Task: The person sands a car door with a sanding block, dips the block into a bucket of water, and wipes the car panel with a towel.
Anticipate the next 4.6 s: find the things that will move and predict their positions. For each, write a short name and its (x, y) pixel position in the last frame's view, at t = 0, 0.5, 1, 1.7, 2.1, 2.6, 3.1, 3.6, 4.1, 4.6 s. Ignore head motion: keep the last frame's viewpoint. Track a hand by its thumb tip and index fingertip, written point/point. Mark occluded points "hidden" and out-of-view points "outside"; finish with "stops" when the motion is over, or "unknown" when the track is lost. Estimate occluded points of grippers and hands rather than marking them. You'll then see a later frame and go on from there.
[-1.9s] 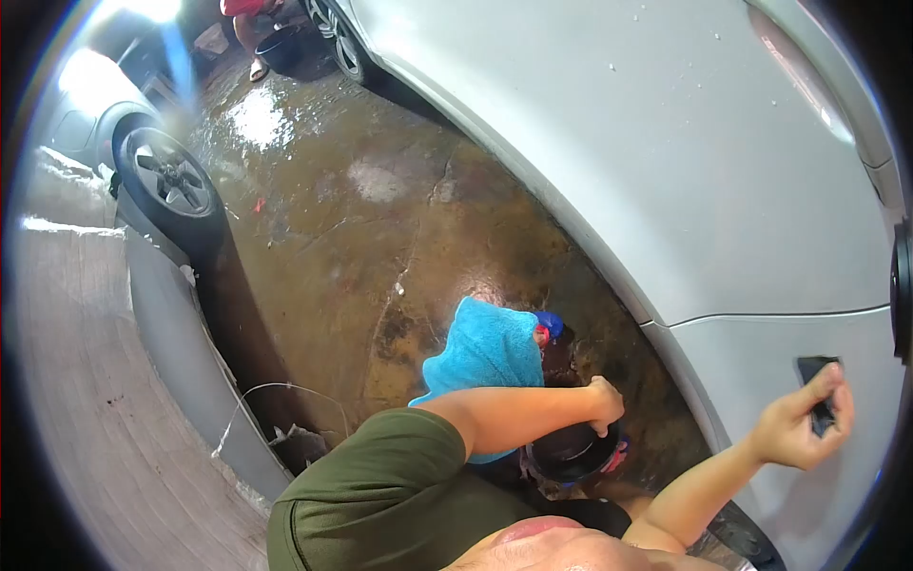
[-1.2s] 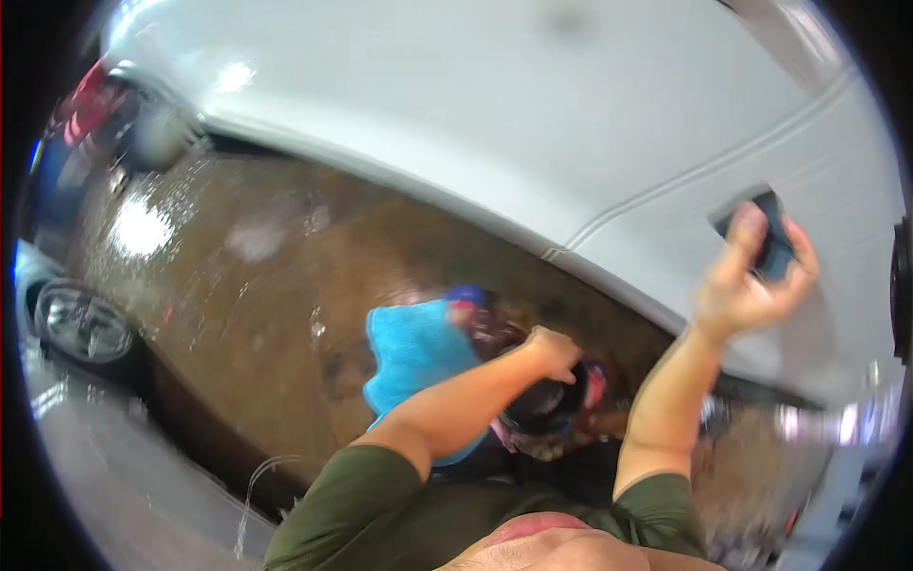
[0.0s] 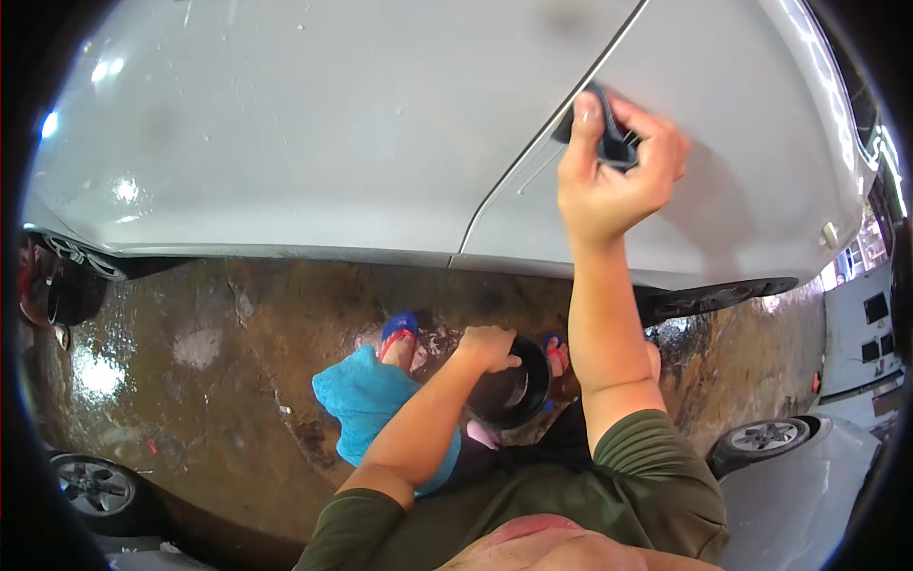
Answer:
dark sanding block: (602, 128) (621, 110) (630, 103) (668, 102) (680, 85) (664, 111) (655, 122) (589, 238) hidden hidden
left hand: (518, 363)/(507, 340) (521, 364)/(510, 341) (517, 358)/(507, 332) (519, 354)/(507, 334) (517, 354)/(506, 332) (521, 356)/(509, 337) (520, 359)/(509, 338) (516, 357)/(503, 340) (498, 390)/(488, 366) (508, 385)/(496, 366)
right hand: (579, 94)/(606, 109) (593, 78)/(624, 101) (604, 66)/(630, 85) (633, 69)/(661, 68) (627, 56)/(659, 56) (617, 70)/(635, 80) (613, 74)/(635, 82) (556, 196)/(575, 205) (492, 387)/(489, 383) (514, 384)/(510, 374)

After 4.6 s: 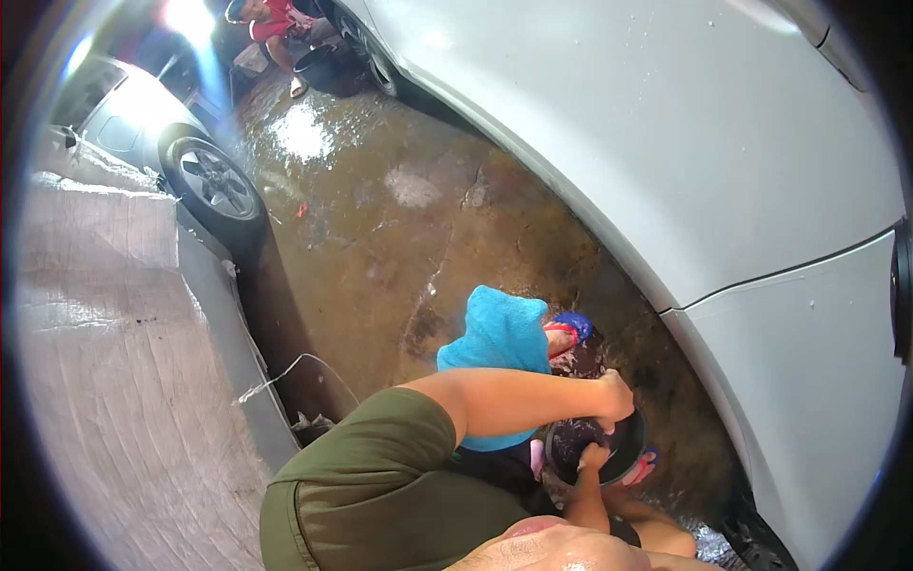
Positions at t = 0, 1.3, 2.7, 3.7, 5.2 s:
dark sanding block: hidden hidden (877, 294) (864, 293) (818, 340)
left hand: (604, 434)/(610, 413) (606, 436)/(614, 415) (638, 434)/(645, 412) stops
right hand: (596, 444)/(602, 435) (584, 447)/(594, 439) (859, 241)/(883, 276) (860, 236)/(889, 281) (817, 308)/(834, 328)

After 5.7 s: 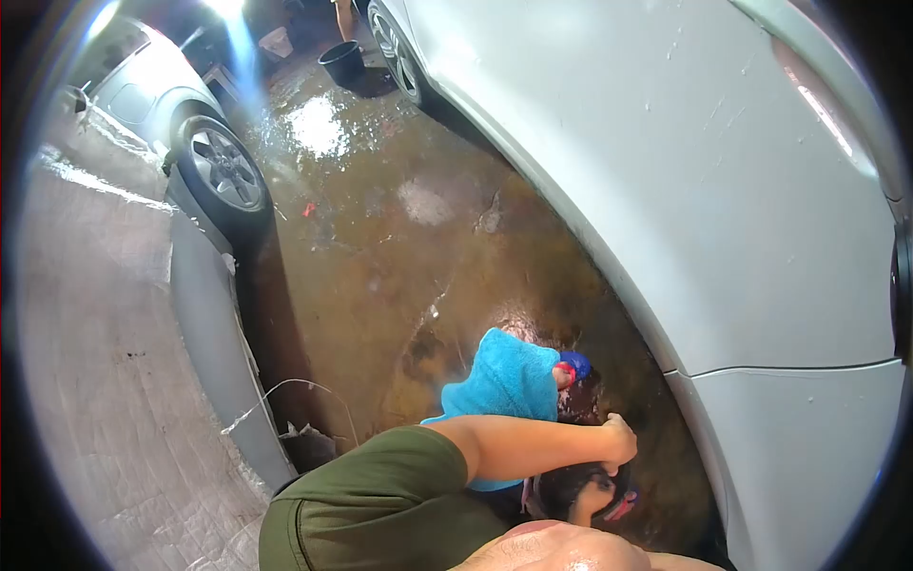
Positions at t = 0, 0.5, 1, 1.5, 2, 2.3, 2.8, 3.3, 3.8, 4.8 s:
dark sanding block: (722, 476) (670, 485) (638, 489) (722, 475) (720, 484) (811, 488) (873, 420) (867, 413) (869, 418) (874, 421)
left hand: (607, 475)/(613, 453) (605, 475)/(612, 454) (602, 479)/(606, 459) (600, 482)/(610, 460) (607, 485)/(619, 463) (609, 486)/(622, 464) (612, 487)/(622, 465) (613, 490)/(625, 467) (609, 493)/(620, 472) (605, 497)/(618, 475)
right hand: (598, 470)/(604, 475) (572, 489)/(582, 487) (636, 486)/(647, 485) (727, 475)/(734, 469) (725, 496)/(741, 496) (809, 463)/(841, 456) unknown

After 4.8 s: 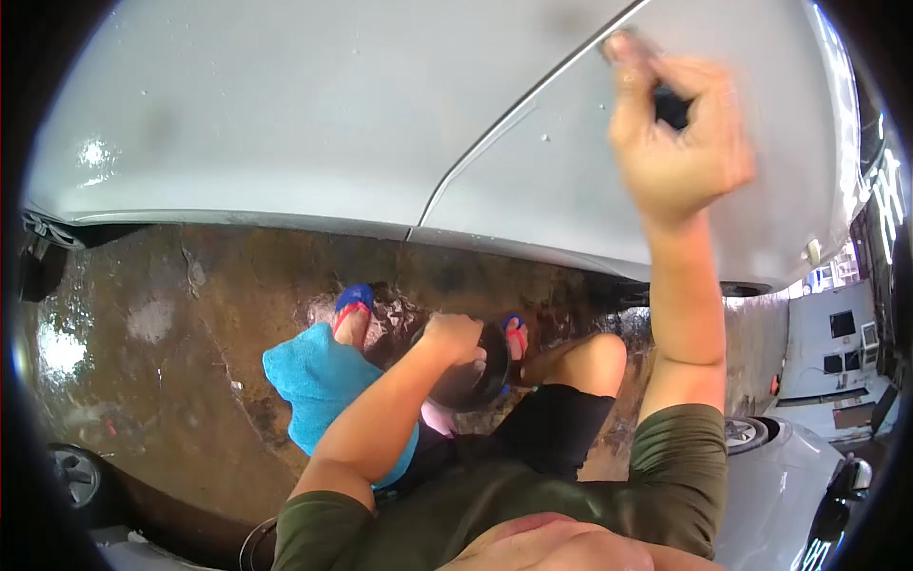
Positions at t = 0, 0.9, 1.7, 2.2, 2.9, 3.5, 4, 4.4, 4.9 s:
dark sanding block: (660, 91) (658, 98) (527, 326) (547, 332) (556, 335) (556, 348) (563, 343) (562, 355) (569, 358)
blue towel: (324, 387) (324, 387) (366, 401) (487, 19) outside outside (344, 199) (346, 359) (366, 387)
left hand: (482, 363)/(472, 338) (478, 351)/(467, 326) (387, 370)/(369, 369) (689, 127)/(681, 16) (735, 95)/(766, 32) (604, 29)/outside (426, 209)/(430, 180) (419, 294)/(389, 274) (416, 352)/(393, 332)
right hand: (626, 74)/(646, 74) (623, 72)/(650, 80) (516, 327)/(527, 327) (535, 331)/(544, 329) (547, 336)/(557, 331) (554, 353)/(558, 340) (564, 354)/(569, 343) (566, 362)/(570, 350) (572, 362)/(576, 354)

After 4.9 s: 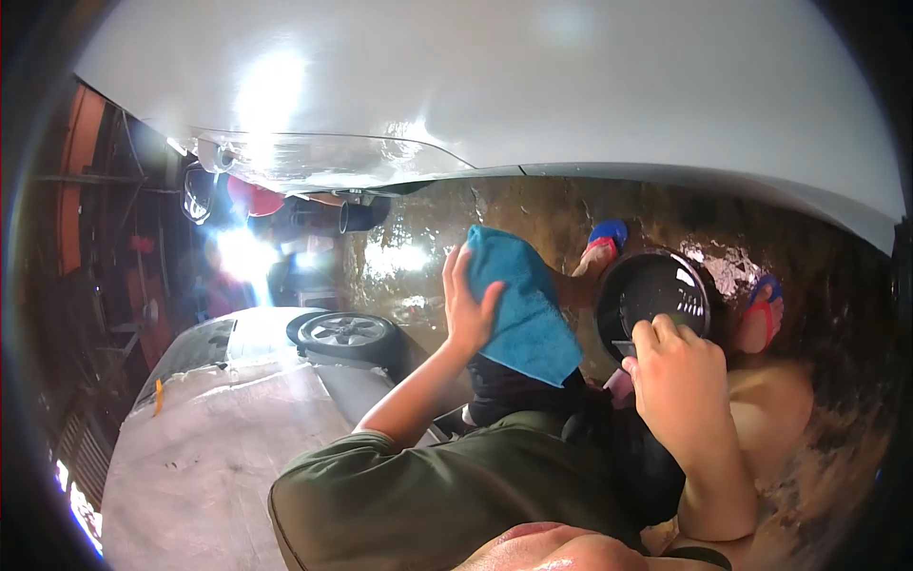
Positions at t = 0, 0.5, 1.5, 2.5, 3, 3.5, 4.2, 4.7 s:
dark sanding block: (626, 350) (631, 351) (641, 352) (620, 331) (607, 319) hidden hidden hidden
blue towel: (516, 305) (493, 289) stops
left hand: (487, 279)/(471, 259) (448, 296)/(431, 274) (330, 129)/(262, 127) (474, 282)/(456, 251) (491, 314)/(475, 271) (471, 300)/(466, 283) (446, 290)/(443, 266) unknown
right hand: (633, 360)/(648, 351) (647, 373)/(652, 371) (654, 368)/(665, 357) (611, 375)/(609, 365) (625, 329)/(618, 310) (658, 329)/(663, 319) (642, 312)/(654, 298) (657, 295)/(663, 292)

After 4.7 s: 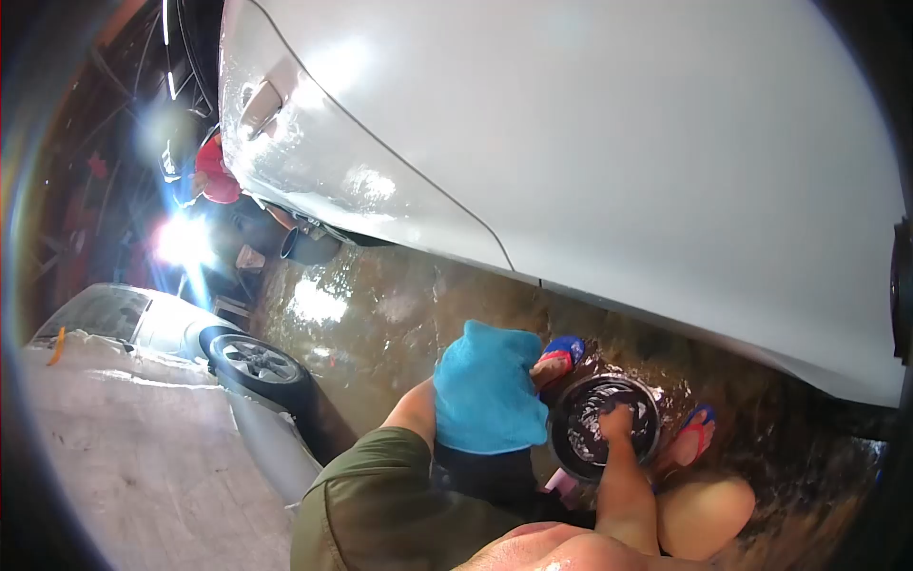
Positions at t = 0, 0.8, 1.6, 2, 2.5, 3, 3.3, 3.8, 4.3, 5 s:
dark sanding block: hidden hidden (322, 93) (264, 42) (283, 43) (274, 27) (301, 53) (254, 0) (271, 40) (241, 14)
right hand: (604, 411)/(609, 408) (603, 422)/(612, 420) (325, 93)/(312, 92) (277, 37)/(257, 38) (307, 37)/(276, 54) (316, 41)/(291, 53) (320, 48)/(291, 56) (293, 13)/(272, 10) (300, 49)/(285, 48) (301, 52)/(294, 52)

